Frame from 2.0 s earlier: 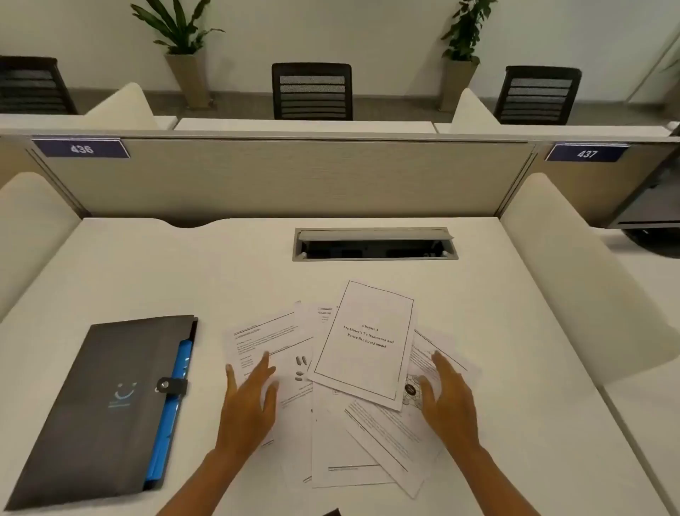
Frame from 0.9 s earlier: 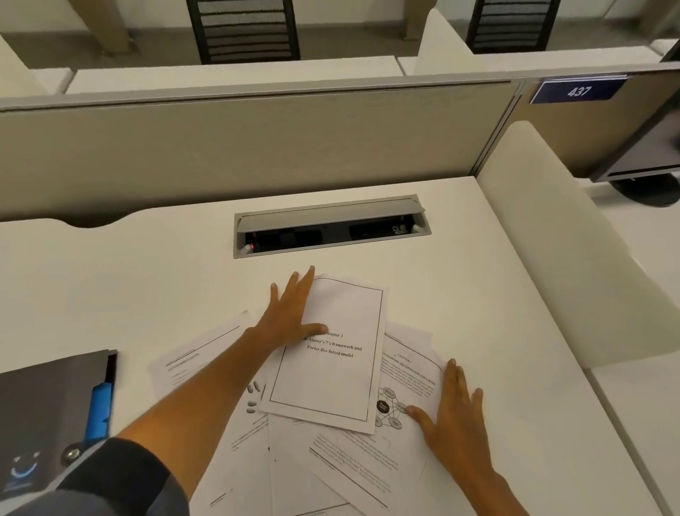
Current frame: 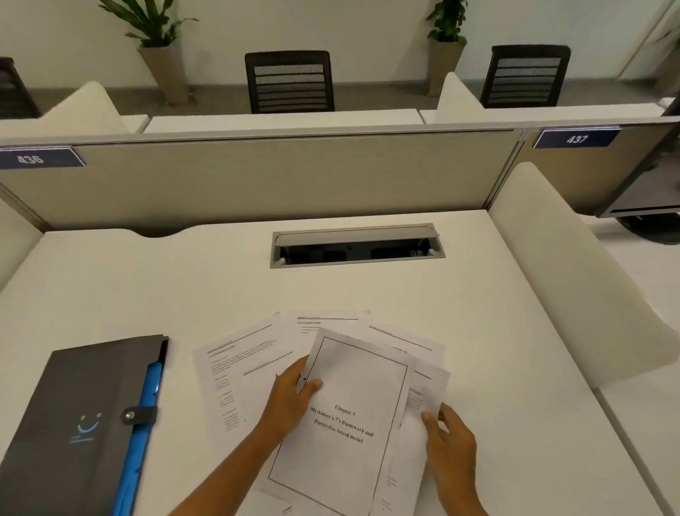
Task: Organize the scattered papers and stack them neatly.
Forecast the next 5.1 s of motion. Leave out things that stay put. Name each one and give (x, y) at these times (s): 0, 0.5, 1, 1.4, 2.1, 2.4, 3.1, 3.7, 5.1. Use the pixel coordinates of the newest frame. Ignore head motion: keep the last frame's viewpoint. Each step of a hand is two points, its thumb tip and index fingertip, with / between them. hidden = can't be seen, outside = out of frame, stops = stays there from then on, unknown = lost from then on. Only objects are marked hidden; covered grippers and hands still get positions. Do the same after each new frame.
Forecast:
chapter title page with border: (342, 423) (323, 446) (286, 448) (258, 451) (251, 447) (241, 451) (257, 439) (284, 466) (219, 451)
printed sheet with table: (314, 472) (314, 472) (314, 472) (354, 417) (353, 424) (352, 427) (314, 438) hidden hidden
printed sheet with starburst illustration: (412, 343) (412, 343) (412, 343) (412, 343) (412, 343) (412, 343) (412, 343) (412, 343) (398, 400)
left hand: (320, 378)/(314, 354) (294, 408)/(291, 397) (256, 433)/(246, 413) (225, 451)/(215, 431) (216, 444)/(208, 424) (207, 445)/(202, 421) (244, 431)/(223, 407) (253, 456)/(254, 439) (198, 457)/(198, 441)
right hand: (426, 416)/(423, 404) (384, 412)/(374, 404) (361, 389)/(362, 370) (363, 378)/(394, 317) (358, 391)/(370, 330) (363, 384)/(368, 368) (329, 358)/(321, 357) (315, 381)/(314, 407) (425, 359)/(436, 330)

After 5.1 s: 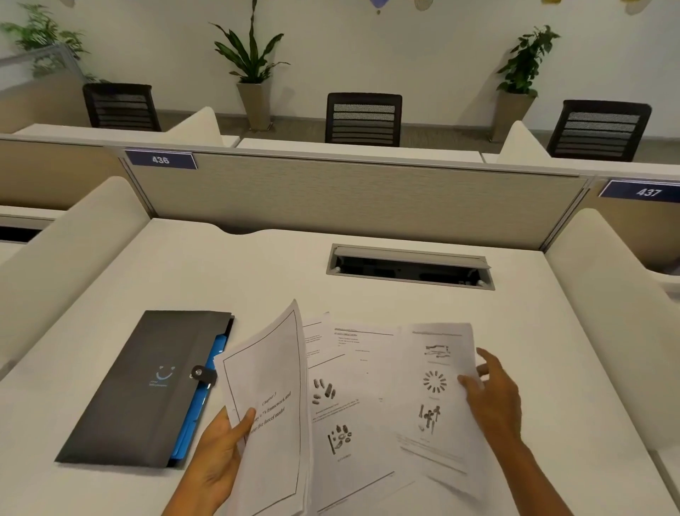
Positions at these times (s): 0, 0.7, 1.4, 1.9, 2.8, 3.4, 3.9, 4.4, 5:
chapter title page with border: (270, 413) (280, 412) (310, 430) (260, 431) (259, 436) (267, 437) (290, 437) (293, 442) (262, 443)
printed sheet with starburst illustration: (436, 402) (354, 402) hidden hidden hidden hidden hidden hidden hidden
printed sheet with capsule illustrations: (345, 426) hidden hidden (344, 431) (346, 427) (352, 402) hidden hidden hidden
printed sheet with list and paragraphs: (367, 349) (367, 349) (367, 349) (367, 349) (367, 349) (367, 349) (367, 349) (367, 349) (363, 395)
left hand: (253, 413)/(253, 401) (265, 413)/(266, 400) (283, 432)/(285, 417) (238, 442)/(240, 426) (232, 447)/(235, 429) (239, 440)/(238, 422) (257, 439)/(257, 425) (263, 450)/(261, 435) (228, 451)/(222, 437)
right hand: (464, 376)/(478, 350) (408, 342)/(409, 331) (351, 374)/(338, 363) (343, 405)/(357, 348) (347, 405)/(362, 350) (374, 362)/(366, 362) (339, 388)/(331, 397) (326, 388)/(320, 404) (376, 369)/(393, 316)

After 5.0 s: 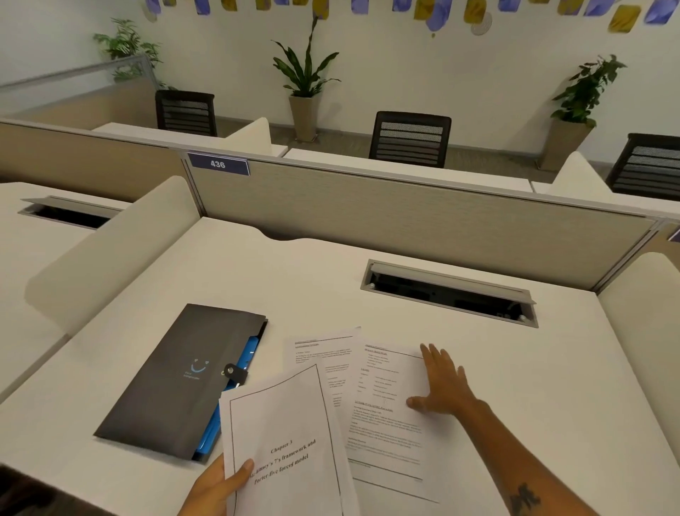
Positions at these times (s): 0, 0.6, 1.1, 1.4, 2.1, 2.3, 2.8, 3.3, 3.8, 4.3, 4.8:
chapter title page with border: (284, 452) (296, 447) (305, 443) (312, 447) (318, 449) (314, 451) (295, 455) (266, 444) (275, 437) (286, 433) (303, 441)
printed sheet with list and paragraphs: (391, 420) (404, 428) (407, 443) (388, 441) hidden hidden hidden hidden hidden hidden hidden
printed sheet with text paragraphs: (327, 356) (327, 356) (327, 356) (327, 356) (327, 356) (327, 356) (327, 356) (317, 368) (323, 377) (338, 391) (330, 424)
left hand: (251, 455)/(245, 439) (265, 449)/(262, 433) (274, 446)/(273, 430) (281, 441)/(281, 427) (288, 454)/(288, 442) (284, 466)/(286, 450) (264, 470)/(259, 453) (236, 458)/(222, 439) (242, 458)/(229, 441) (256, 446)/(245, 423) (272, 448)/(262, 429)
right hand: (405, 395)/(427, 342) (418, 421)/(449, 369) (435, 411)/(438, 394) (417, 405)/(414, 395) (363, 418)/(357, 411) (357, 415)/(349, 406) (354, 383)/(358, 373) (344, 375)/(351, 319) (350, 398)/(366, 341) (386, 405)/(379, 404) (372, 422)/(363, 417)

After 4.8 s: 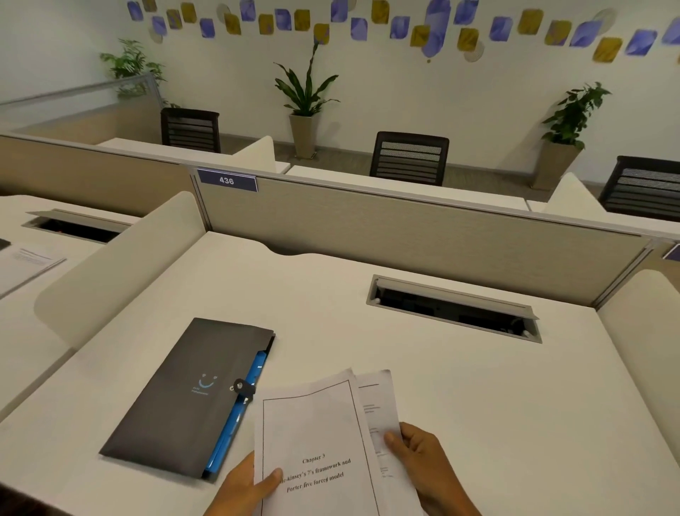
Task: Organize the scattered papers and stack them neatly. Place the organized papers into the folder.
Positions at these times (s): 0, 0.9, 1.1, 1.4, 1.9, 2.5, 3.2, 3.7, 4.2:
chapter title page with border: (316, 457) (363, 431) (380, 411) (385, 429) (387, 434) (415, 466) (406, 444) (412, 402) (409, 390)
gray and blue smiley folder: (193, 394) (193, 394) (193, 394) (193, 394) (193, 394) (191, 391) (219, 394) (309, 390) (334, 395)
left hand: (284, 465)/(272, 446) (327, 419)/(317, 397) (337, 410)/(330, 387) (341, 428)/(327, 398) (319, 424)/(321, 408) (234, 433)/(213, 403) (230, 399)/(234, 373) (297, 392)/(300, 366) (329, 398)/(324, 372)
right hand: (385, 438)/(376, 433) (402, 418)/(404, 406) (419, 413)/(429, 396) (410, 442)/(440, 415) (412, 444)/(420, 431) (438, 479)/(454, 472) (439, 450)/(447, 436) (453, 385)/(454, 368) (437, 356)/(441, 329)

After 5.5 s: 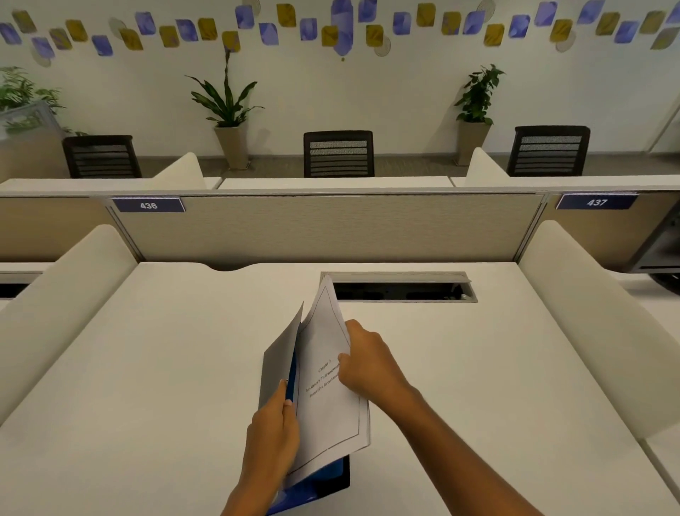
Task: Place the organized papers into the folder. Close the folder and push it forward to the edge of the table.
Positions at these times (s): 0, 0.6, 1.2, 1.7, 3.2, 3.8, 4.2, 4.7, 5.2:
chapter title page with border: (327, 388) (309, 378) (314, 391) hidden hidden hidden hidden hidden hidden
gray and blue smiley folder: (287, 399) (304, 410) (303, 412) (309, 426) (303, 422) (300, 421) (300, 423) (273, 386) (254, 314)
left hand: (288, 397)/(282, 376) (293, 398)/(285, 375) (300, 398)/(290, 379) (353, 422)/(344, 402) (262, 433)/(247, 407) (263, 426)/(251, 414) (250, 424)/(249, 418) (227, 390)/(229, 385) (220, 313)/(223, 313)
right hand: (337, 355)/(341, 329) (308, 389)/(315, 366) (326, 393)/(335, 411) (372, 410)/(378, 396) (345, 417)/(348, 411) (342, 415)/(352, 407) (353, 416)/(361, 416) (328, 385)/(331, 382) (302, 322)/(306, 326)

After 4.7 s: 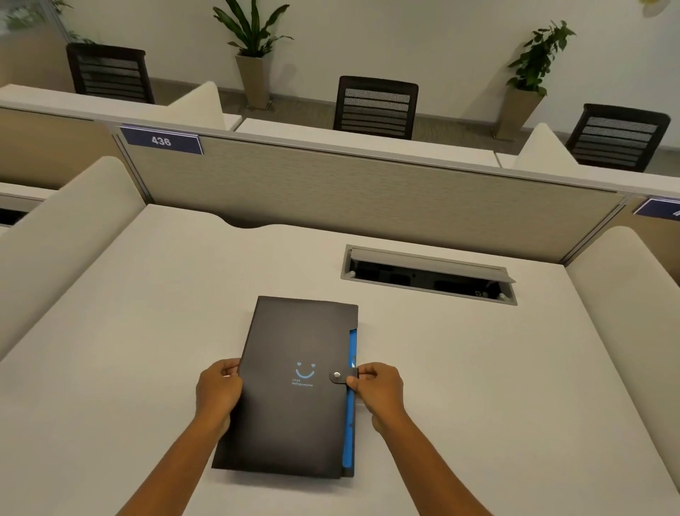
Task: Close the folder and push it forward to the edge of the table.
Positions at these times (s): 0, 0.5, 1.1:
gray and blue smiley folder: (293, 383) (276, 301) (291, 269)
left hand: (238, 369)/(240, 362) (236, 281)/(238, 282) (259, 245)/(259, 255)
right hand: (349, 381)/(353, 379) (325, 303)/(328, 308) (329, 275)/(329, 274)

